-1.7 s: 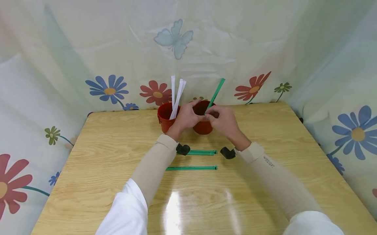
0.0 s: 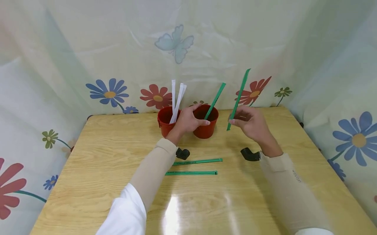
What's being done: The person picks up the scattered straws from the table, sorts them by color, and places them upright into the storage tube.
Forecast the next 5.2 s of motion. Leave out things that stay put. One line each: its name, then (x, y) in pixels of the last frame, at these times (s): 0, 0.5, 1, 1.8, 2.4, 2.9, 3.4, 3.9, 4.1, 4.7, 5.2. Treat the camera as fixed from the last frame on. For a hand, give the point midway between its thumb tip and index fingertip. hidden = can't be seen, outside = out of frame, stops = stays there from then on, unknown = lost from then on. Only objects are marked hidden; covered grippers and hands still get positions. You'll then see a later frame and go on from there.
green wrapped straw: (239, 99) (236, 86) (228, 92) (213, 103) stops
green wrapped straw: (194, 162) (194, 162) (194, 162) (194, 162) (194, 162) (189, 168) (221, 144) (243, 86) (237, 83) (217, 103) (217, 103)
right hand: (237, 120) (230, 104) (226, 106) (227, 112) (215, 151) (220, 164) (239, 148) (233, 109) (229, 104) (227, 113) (205, 168)

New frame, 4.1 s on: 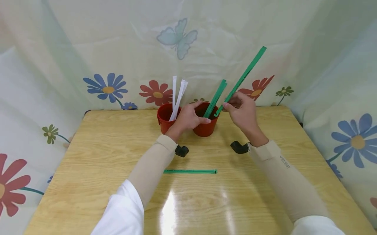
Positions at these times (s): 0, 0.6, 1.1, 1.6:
green wrapped straw: (240, 81) (219, 102) stops
green wrapped straw: (188, 172) (188, 172) (188, 172) (184, 179)
right hand: (232, 103) (229, 111) (205, 167) (212, 177)

